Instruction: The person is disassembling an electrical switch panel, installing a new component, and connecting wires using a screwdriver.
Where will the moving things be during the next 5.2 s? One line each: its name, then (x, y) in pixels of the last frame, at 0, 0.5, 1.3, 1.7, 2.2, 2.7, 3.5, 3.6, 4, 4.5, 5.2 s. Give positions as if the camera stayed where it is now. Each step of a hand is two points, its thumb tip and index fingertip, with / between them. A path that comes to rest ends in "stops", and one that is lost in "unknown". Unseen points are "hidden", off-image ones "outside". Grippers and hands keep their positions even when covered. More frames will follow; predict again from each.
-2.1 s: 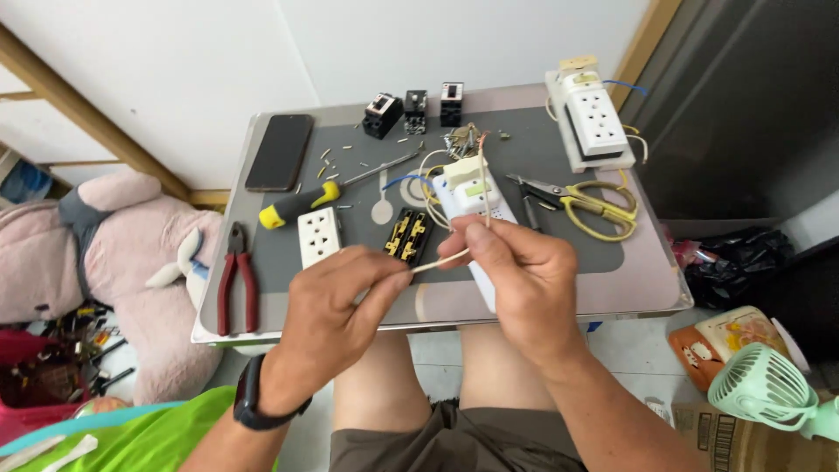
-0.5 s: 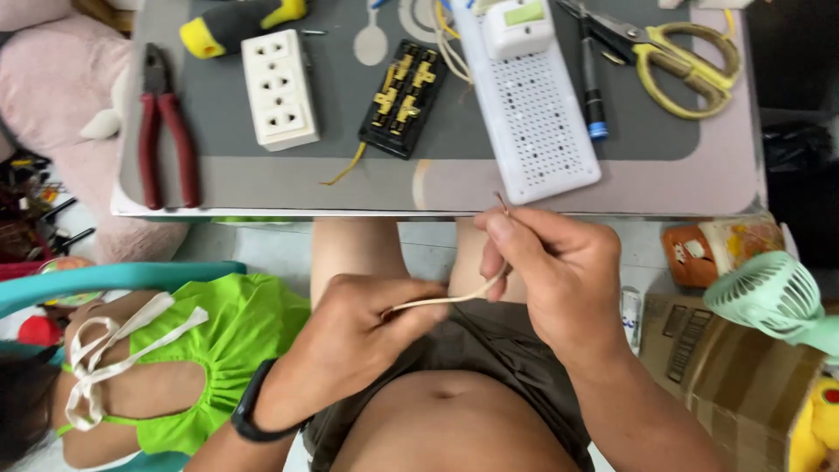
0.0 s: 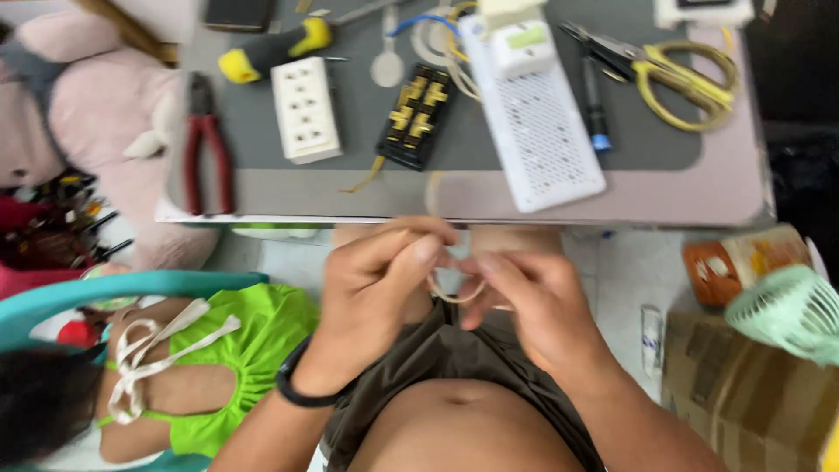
short white wire: (452, 299) (418, 330) (409, 319) (468, 254) (460, 307) (462, 266) (441, 327) (456, 269) (429, 306) (467, 257) (512, 276)
left hand: (433, 242)/(443, 282) (463, 278)/(438, 325) (449, 272)/(464, 303) (467, 267)/(483, 275) (473, 274)/(486, 298) (472, 273)/(469, 268) (463, 284)/(479, 267) (459, 283)/(468, 264) (453, 270)/(457, 268) (464, 219)/(468, 238) (451, 270)/(436, 270)
right hand: (484, 254)/(466, 273) (460, 273)/(446, 255) (485, 251)/(447, 247) (478, 230)/(467, 239) (481, 244)/(463, 250) (472, 251)/(457, 261) (462, 237)/(455, 259) (463, 234)/(458, 259) (538, 253)/(526, 285) (476, 329)/(508, 326) (545, 245)/(532, 276)

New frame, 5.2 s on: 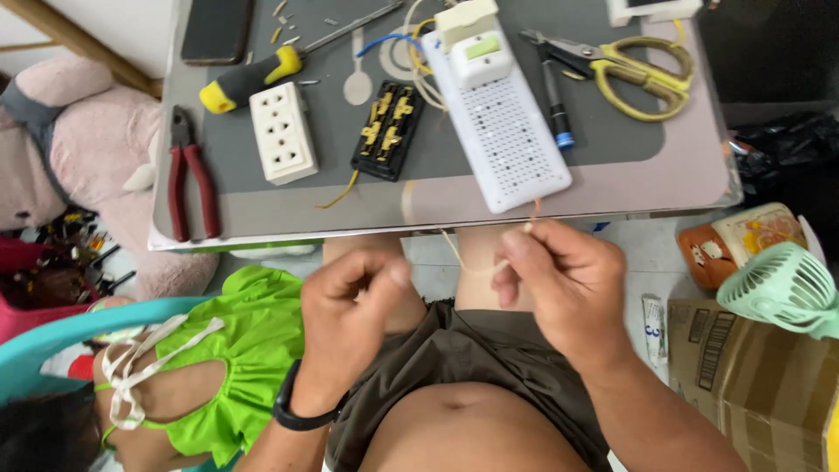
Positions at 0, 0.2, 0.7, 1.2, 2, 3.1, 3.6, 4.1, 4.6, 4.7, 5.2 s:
short white wire: (478, 273) (505, 301) (543, 240) (503, 242) (452, 245) (285, 140) (305, 163) (324, 186) (343, 207) (340, 205) (324, 245)
black socket base with brass contacts and yellow wire: (388, 130) (388, 130) (388, 130) (388, 130) (322, 80) (283, 126) (294, 152) (303, 175) (363, 177) (364, 176) (347, 223)
left hand: (421, 273)/(408, 273) (450, 307)/(455, 271) (456, 283)/(469, 266) (427, 235)/(408, 259) (336, 126)/(294, 61) (275, 192)/(224, 88) (342, 180)/(339, 177) (237, 197)/(240, 184) (304, 199)/(309, 193) (297, 204)/(312, 196) (296, 229)/(301, 215)
right hand: (506, 240)/(497, 271) (533, 259)/(518, 288) (477, 282)/(476, 266) (466, 299)/(481, 260) (476, 249)/(473, 241) (321, 128)/(321, 138) (242, 209)/(247, 201) (323, 205)/(313, 172) (364, 220)/(343, 205) (363, 218)/(343, 203) (370, 260)/(334, 247)

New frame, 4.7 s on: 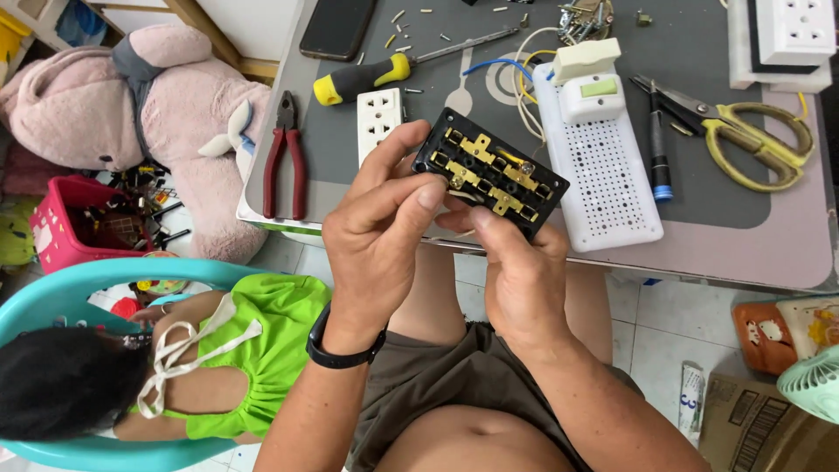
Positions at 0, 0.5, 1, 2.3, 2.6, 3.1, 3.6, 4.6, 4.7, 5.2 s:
short white wire: (463, 197) (444, 231) (444, 264) (486, 305) (500, 316) (522, 325) (488, 310) (445, 325) (447, 325) (450, 260)
black socket base with brass contacts and yellow wire: (492, 174) (470, 214) (465, 201) (485, 217) (477, 233) (500, 228) (496, 223) (465, 227) (465, 228) (462, 173)
left hand: (433, 188)/(443, 184) (429, 211)/(433, 199) (421, 189)/(425, 189) (447, 219)/(462, 201) (463, 240)/(458, 216) (472, 261)/(475, 213) (481, 260)/(461, 232) (467, 243)/(451, 255) (467, 246)/(444, 253) (463, 182)/(435, 193)
right hand: (476, 214)/(458, 196) (485, 253)/(445, 235) (462, 239)/(446, 216) (491, 239)/(465, 231) (489, 250)/(464, 249) (513, 260)/(491, 255) (507, 266)/(485, 244) (489, 251)/(510, 226) (533, 245)/(541, 238) (657, 158)/(671, 162)

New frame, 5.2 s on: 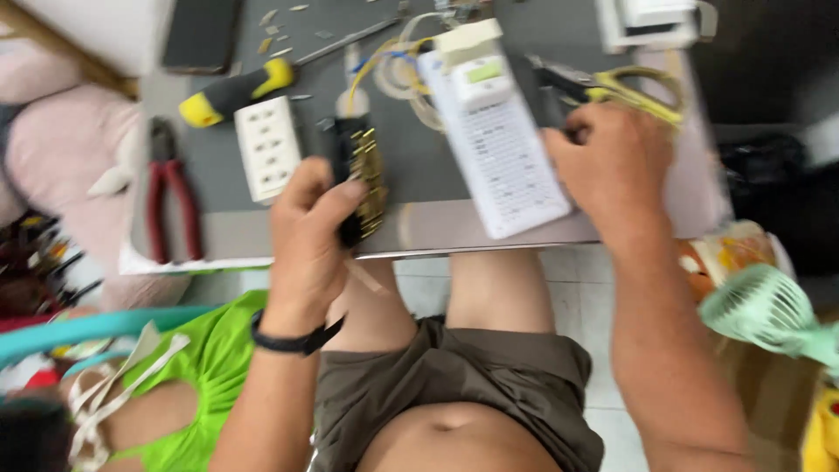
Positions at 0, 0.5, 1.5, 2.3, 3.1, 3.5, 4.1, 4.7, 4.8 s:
short white wire: (361, 273) (358, 236) (360, 237) (346, 254) (369, 147) (372, 146) (344, 267) (320, 264) (314, 268)
black socket base with brass contacts and yellow wire: (358, 177) (353, 149) (362, 150) (366, 151) (361, 147) (363, 150) (367, 153) (363, 165) (358, 167)
small black screwdriver with blue cap: (551, 105) (525, 153) (473, 159) (424, 136) (418, 161) (414, 174) (464, 156) (428, 139) (426, 138)
left hand: (359, 188)/(330, 205) (358, 162)/(346, 164) (364, 169)/(355, 155) (366, 156)/(372, 138) (356, 147)/(367, 157) (355, 145)/(371, 139) (362, 160)/(373, 135) (364, 173)/(349, 182) (364, 178)/(345, 184)
right hand: (553, 129)/(567, 131) (527, 157)/(539, 136) (480, 150)/(487, 116) (385, 140)/(367, 121) (399, 146)/(388, 146) (395, 136)/(392, 147) (394, 143)/(399, 158) (392, 148)/(392, 158) (393, 148)/(392, 161)

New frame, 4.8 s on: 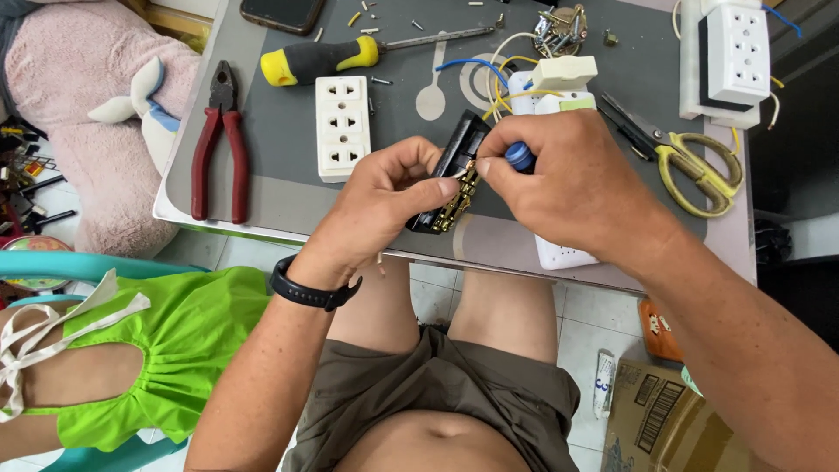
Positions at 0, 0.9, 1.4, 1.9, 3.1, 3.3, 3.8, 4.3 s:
short white wire: (380, 262) (408, 279) (418, 277) (429, 279) (444, 276) (446, 276) (445, 278) (410, 266)
black socket base with brass contacts and yellow wire: (452, 172) (445, 168) (438, 160) (431, 153) (455, 153) (452, 151) (450, 154) (450, 162)
small black screwdriver with blue cap: (522, 159) (509, 201) (524, 209) (495, 226) (495, 253) (492, 247) (503, 216) (650, 217)
left hand: (455, 183)/(433, 185) (438, 175)/(414, 197) (428, 170)/(416, 189) (431, 173)/(414, 199) (456, 178)/(450, 181) (449, 179)/(445, 179) (447, 180)/(441, 181) (437, 164)/(430, 171)
right hand: (491, 161)/(485, 173) (462, 172)/(455, 185) (464, 188)/(468, 162) (445, 186)/(451, 159) (470, 171)/(469, 166) (465, 172)/(466, 166) (471, 173)/(469, 171) (681, 144)/(669, 99)

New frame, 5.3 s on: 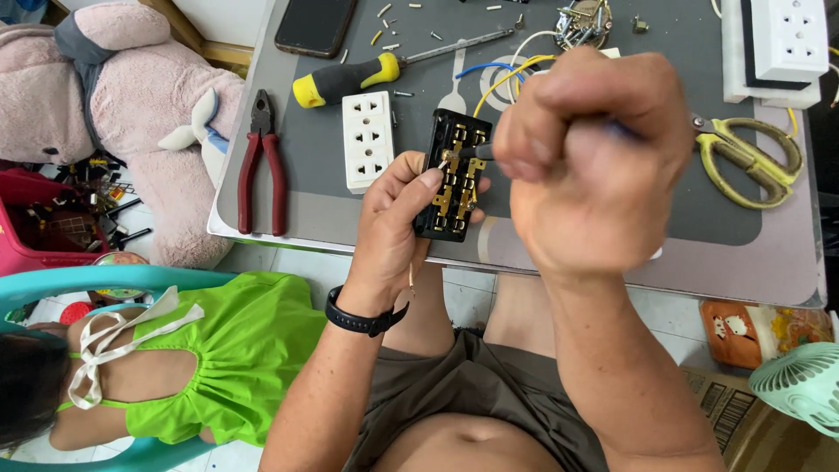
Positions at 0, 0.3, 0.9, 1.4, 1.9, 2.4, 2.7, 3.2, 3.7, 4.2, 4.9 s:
short white wire: (410, 273) (427, 276) (424, 280) (426, 277) (422, 274) (487, 276) (530, 278) (605, 298) (672, 176) (673, 225) (657, 139)
black socket base with brass contacts and yellow wire: (454, 174) (452, 167) (443, 169) (449, 166) (466, 167) (421, 157) (530, 220) (632, 337) (607, 246) (612, 212) (600, 175)
small black screwdriver with blue cap: (505, 151) (539, 167) (526, 175) (544, 170) (656, 146) (477, 154) (496, 147) stops
left hand: (437, 174)/(435, 182) (441, 173)/(436, 185) (436, 178)/(424, 193) (437, 176)/(426, 187) (443, 171)/(451, 174) (393, 142)/(404, 145) (524, 195)/(530, 189) (567, 283)/(601, 280) (612, 273)/(553, 182) (635, 248)/(619, 113) (661, 169)/(605, 121)
right hand: (571, 139)/(561, 94) (548, 135)/(558, 113) (552, 174)/(543, 116) (555, 180)/(568, 163) (662, 154)/(649, 133) (497, 189)/(480, 173) (594, 218)/(564, 179) (711, 322)/(658, 299) (597, 319)/(623, 299) (704, 196)/(708, 208) (659, 146)/(659, 185)

